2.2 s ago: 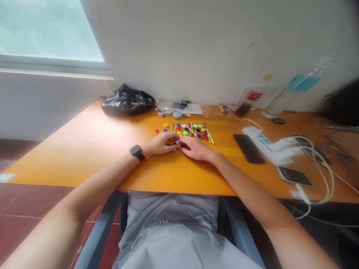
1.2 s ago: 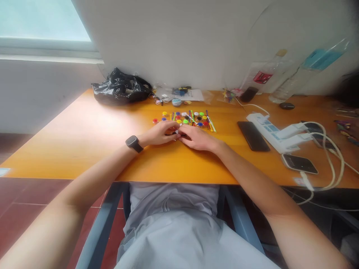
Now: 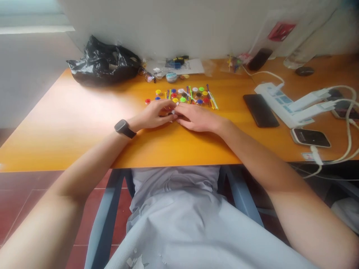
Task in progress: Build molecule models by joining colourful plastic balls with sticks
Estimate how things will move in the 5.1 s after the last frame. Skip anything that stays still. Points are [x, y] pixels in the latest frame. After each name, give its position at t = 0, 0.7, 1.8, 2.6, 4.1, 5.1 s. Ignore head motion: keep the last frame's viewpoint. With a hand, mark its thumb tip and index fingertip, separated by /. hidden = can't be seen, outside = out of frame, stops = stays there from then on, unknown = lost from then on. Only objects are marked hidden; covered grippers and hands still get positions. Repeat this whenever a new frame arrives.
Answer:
black ball on black stick: hidden [170, 114] hidden [172, 121] [174, 124] [174, 124]
white ball on white stick: [173, 113] [175, 113] [173, 120] [177, 125] [181, 123] [181, 123]
left hand: [177, 117]/[177, 112] [179, 118]/[178, 112] [176, 118]/[176, 116] [161, 100]/[163, 98] [165, 105]/[166, 108] [164, 100]/[164, 95]
right hand: [178, 120]/[177, 120] [176, 118]/[178, 118] [177, 118]/[178, 114] [174, 126]/[172, 122] [178, 105]/[181, 117] [177, 107]/[182, 118]

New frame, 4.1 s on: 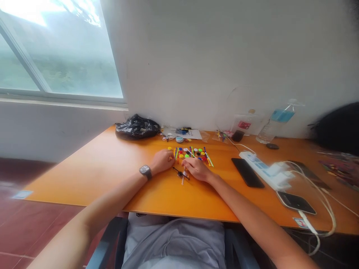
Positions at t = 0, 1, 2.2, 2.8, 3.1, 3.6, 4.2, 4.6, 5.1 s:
red ball: hidden hidden hidden hidden [182, 157] [181, 151] [182, 153] [183, 153] [181, 166]
red stick: hidden hidden hidden [176, 152] [182, 155] [178, 148] [184, 153] [184, 153] [179, 164]
left hand: [172, 159]/[173, 161] [173, 155]/[173, 152] [175, 160]/[173, 162] [174, 149]/[171, 154] [183, 160]/[183, 161] [180, 154]/[179, 152] [183, 158]/[183, 156] [182, 157]/[181, 156] [170, 154]/[173, 151]
right hand: [183, 160]/[184, 170] [182, 162]/[185, 170] [182, 163]/[187, 171] [181, 159]/[181, 164] [186, 153]/[184, 157] [184, 154]/[184, 157] [185, 156]/[184, 159] [185, 157]/[185, 160] [183, 161]/[184, 164]

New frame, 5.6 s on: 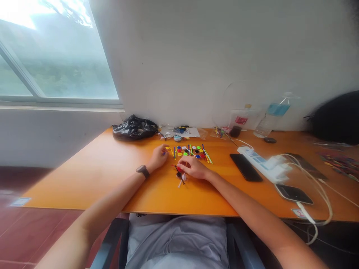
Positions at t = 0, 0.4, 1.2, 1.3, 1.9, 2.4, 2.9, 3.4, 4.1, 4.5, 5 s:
blue stick: [176, 152] [176, 152] [176, 152] [176, 152] [184, 145] [185, 144] [181, 151] [176, 154] [175, 159] stops
left hand: [168, 153]/[170, 148] [165, 148]/[169, 147] [176, 157]/[171, 159] [175, 156]/[171, 159] [177, 154]/[176, 157] [175, 153]/[179, 147] [181, 157]/[177, 155] [182, 158]/[183, 154] stops
right hand: [179, 166]/[180, 169] [180, 163]/[182, 168] [180, 162]/[182, 168] [179, 162]/[183, 168] [181, 156]/[177, 154] [187, 149]/[189, 146] [187, 151]/[186, 152] [185, 153]/[184, 153] [183, 157]/[182, 157] stops

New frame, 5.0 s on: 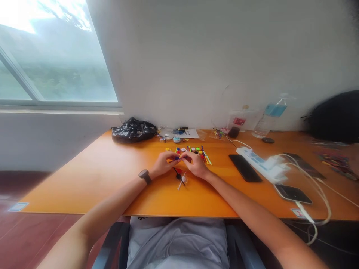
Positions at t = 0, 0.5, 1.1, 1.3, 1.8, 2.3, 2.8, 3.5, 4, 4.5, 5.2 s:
blue ball: [177, 158] [177, 159] hidden hidden hidden [178, 159] [178, 160] [183, 170] stops
blue stick: [175, 160] hidden hidden hidden hidden hidden [176, 160] [177, 169] [179, 170] stops
left hand: [181, 160]/[181, 158] [181, 162]/[181, 159] [180, 161]/[181, 159] [180, 162]/[180, 160] [180, 162]/[180, 161] [180, 162]/[179, 160] [180, 161]/[181, 156] [170, 156]/[169, 158] [173, 158]/[172, 159] [171, 158]/[172, 158] [177, 158]/[175, 160]
right hand: [183, 158]/[181, 160] [183, 161]/[181, 162] [183, 161]/[181, 163] [183, 162]/[181, 163] [183, 161]/[181, 163] [183, 160]/[181, 163] [184, 160]/[183, 163] [179, 168]/[181, 171] [179, 166]/[184, 171] [179, 166]/[184, 171] [184, 157]/[181, 152]

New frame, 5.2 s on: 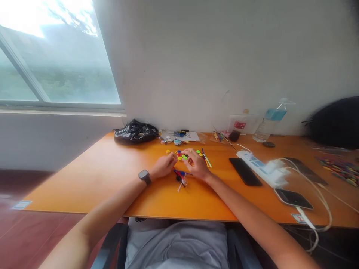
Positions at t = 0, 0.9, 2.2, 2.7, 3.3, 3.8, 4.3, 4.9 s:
green ball: hidden [179, 160] [178, 164] [179, 165] [178, 166] [180, 169] stops
green stick: [181, 156] [181, 160] [180, 163] [176, 164] [174, 163] [176, 166] [183, 169] [183, 169]
yellow stick: hidden hidden hidden hidden hidden [173, 154] [170, 149] [180, 156]
left hand: [177, 160]/[175, 162] [182, 162]/[183, 160] [180, 164]/[181, 163] [180, 166]/[180, 166] [171, 156]/[175, 152] [168, 157]/[168, 159] [164, 152]/[164, 155] [177, 157]/[177, 156]
right hand: [184, 159]/[181, 154] [183, 160]/[182, 162] [183, 163]/[183, 166] [183, 164]/[184, 168] [181, 167]/[186, 171] [181, 168]/[178, 168] [183, 163]/[179, 156] [188, 154]/[185, 153]

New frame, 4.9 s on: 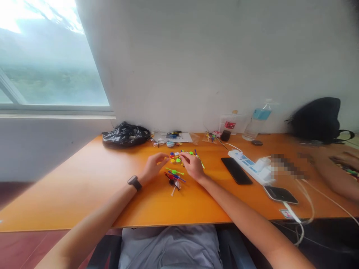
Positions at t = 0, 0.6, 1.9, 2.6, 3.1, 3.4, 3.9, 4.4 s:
yellow ball: hidden [171, 161] [169, 162] hidden hidden hidden [171, 171] [171, 171]
yellow stick: [173, 158] [173, 160] [172, 161] hidden hidden hidden [176, 170] [176, 170]
clear plastic bag: [195, 139] [195, 139] [195, 139] [195, 139] [195, 139] [194, 136] [180, 132] [175, 123]
left hand: [169, 159]/[169, 158] [174, 162]/[175, 160] [172, 162]/[170, 163] [177, 188]/[182, 172] [178, 186]/[185, 173] [178, 184]/[184, 170] [169, 150]/[166, 141] [170, 124]/[169, 125]
right hand: [180, 155]/[178, 154] [175, 162]/[171, 159] [175, 162]/[171, 161] [177, 159]/[179, 166] [187, 148]/[186, 149] [188, 142]/[189, 145] [188, 132]/[190, 130] [184, 121]/[184, 115]

